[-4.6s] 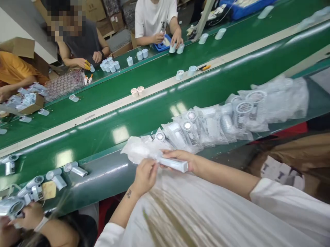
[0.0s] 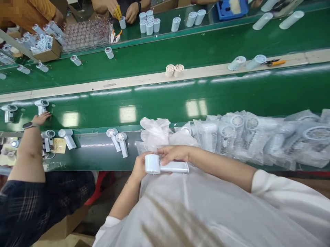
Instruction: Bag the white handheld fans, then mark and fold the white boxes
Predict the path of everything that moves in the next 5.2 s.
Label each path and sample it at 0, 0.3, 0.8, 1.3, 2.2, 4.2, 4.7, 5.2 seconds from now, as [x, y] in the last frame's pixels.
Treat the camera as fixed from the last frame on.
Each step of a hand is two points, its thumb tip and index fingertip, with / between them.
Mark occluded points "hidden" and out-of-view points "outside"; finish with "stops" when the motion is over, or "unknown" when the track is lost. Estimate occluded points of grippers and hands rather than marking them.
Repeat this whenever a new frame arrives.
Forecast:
white handheld fan: [165, 165] [175, 168] [191, 186] [193, 185] [201, 177] outside hidden hidden
translucent plastic bag: [155, 139] [155, 141] [161, 143] [161, 146] [169, 136] outside hidden hidden
right hand: [162, 165]/[153, 158] [165, 164]/[157, 155] [176, 173]/[165, 165] [175, 168]/[167, 156] [183, 159]/[181, 146] outside unknown

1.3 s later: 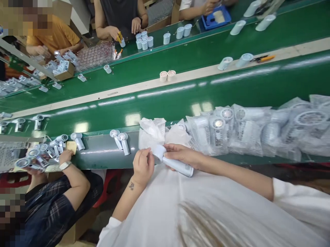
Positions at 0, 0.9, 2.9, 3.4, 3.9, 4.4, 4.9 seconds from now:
white handheld fan: [172, 161] [176, 155] outside hidden hidden hidden hidden
white handheld fan: [78, 140] [78, 140] [78, 140] [78, 140] [78, 140] [74, 140] [121, 124]
translucent plastic bag: [152, 137] [160, 129] outside hidden hidden hidden hidden
left hand: [148, 155]/[151, 150] [153, 148]/[156, 145] unknown
right hand: [163, 154]/[160, 147] [170, 146]/[171, 138] outside unknown

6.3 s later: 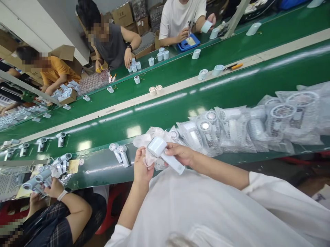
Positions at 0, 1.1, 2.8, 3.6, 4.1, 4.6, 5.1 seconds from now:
white handheld fan: [165, 154] [177, 165] [205, 146] [259, 117] stops
white handheld fan: [123, 154] [123, 154] [123, 154] [123, 154] [123, 153] [152, 145] [168, 150]
translucent plastic bag: [150, 151] [159, 142] [198, 149] [258, 119] [259, 122] stops
translucent plastic bag: hidden hidden hidden hidden hidden [143, 142] [149, 137]
left hand: [143, 149]/[143, 149] [151, 149]/[152, 151] [196, 176]/[196, 180] [145, 143]/[144, 146] [129, 159]/[120, 159] [146, 154]/[151, 157] [130, 143]/[131, 143]
right hand: [168, 154]/[159, 149] [172, 163]/[160, 152] [200, 154]/[190, 145] [252, 126]/[265, 119] [184, 143]/[180, 143] [150, 141]/[149, 145] [166, 147]/[162, 146]

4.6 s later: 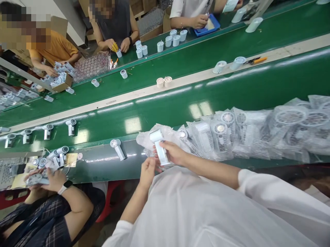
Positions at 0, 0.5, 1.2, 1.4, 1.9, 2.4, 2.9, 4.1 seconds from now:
white handheld fan: [160, 147] [180, 155] [175, 165] [179, 161] [190, 161] [192, 165] [189, 167] [188, 135]
translucent plastic bag: [150, 143] [157, 139] [168, 139] [171, 139] [175, 137] [171, 141] [172, 149] [188, 135]
left hand: [153, 155]/[157, 159] [136, 144]/[136, 143] [161, 155]/[156, 149] [154, 147]/[148, 144] [162, 152]/[161, 149] [167, 156]/[171, 156] [184, 167]/[189, 167] [157, 120]/[153, 119]
right hand: [157, 142]/[155, 145] [179, 152]/[172, 149] [185, 168]/[173, 160] [181, 165]/[171, 153] [192, 157]/[183, 151] [188, 156]/[185, 153] [182, 159]/[179, 153] [188, 137]/[187, 126]

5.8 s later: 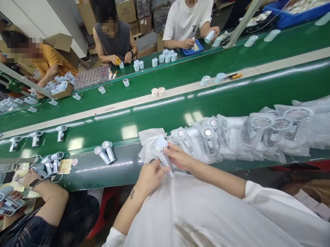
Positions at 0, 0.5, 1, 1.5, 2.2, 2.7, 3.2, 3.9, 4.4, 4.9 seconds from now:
white handheld fan: [163, 155] [172, 163] [175, 170] [173, 165] [174, 154] [172, 156] [181, 158] [193, 152] [225, 128] [225, 128]
translucent plastic bag: [147, 152] [154, 151] [164, 148] [165, 147] [168, 149] [164, 144] [180, 147] [194, 146] [227, 131] [224, 129]
translucent plastic bag: [152, 135] [152, 135] [152, 135] [152, 135] [152, 135] [152, 135] [152, 135] [152, 135] [152, 135] [160, 125]
left hand: [164, 165]/[161, 165] [165, 162]/[162, 158] [157, 151]/[159, 154] [157, 160]/[162, 156] [168, 167]/[174, 167] [161, 152]/[161, 149] [174, 155]/[176, 153] [192, 160]/[194, 166] [166, 118]/[165, 119] [157, 124]/[152, 123]
right hand: [164, 149]/[159, 147] [175, 153]/[161, 150] [171, 171]/[163, 154] [167, 156]/[172, 154] [177, 157]/[177, 143] [175, 165]/[177, 155] [180, 166]/[178, 154] [199, 157]/[199, 147] [225, 137]/[228, 126] [218, 136]/[221, 132]

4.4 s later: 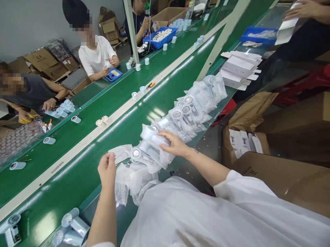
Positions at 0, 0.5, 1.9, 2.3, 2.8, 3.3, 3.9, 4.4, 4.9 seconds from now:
white handheld fan: [156, 139] [163, 132] [157, 134] stops
white handheld fan: [75, 222] [75, 222] [79, 221] [132, 176] [141, 203] [143, 194] [150, 188] [150, 187] [149, 190]
translucent plastic bag: [157, 143] [163, 134] [159, 138] stops
translucent plastic bag: [121, 153] [123, 152] [112, 196] [116, 196] [109, 193] [114, 190] [114, 188] [116, 191] [127, 188]
left hand: [111, 157]/[113, 155] [118, 155]/[113, 156] [81, 222]/[77, 231] [112, 212]/[113, 201] [115, 201]/[118, 204] [117, 208]/[116, 213] [122, 209]/[123, 205] [136, 205]/[140, 201] [139, 200]/[141, 199]
right hand: [160, 147]/[157, 136] [163, 140]/[163, 136] [116, 183]/[116, 183] [121, 177]/[118, 185] [126, 212]/[123, 191] [133, 204]/[124, 193] [137, 192]/[133, 186] [136, 190]/[136, 178] [140, 187]/[141, 181]

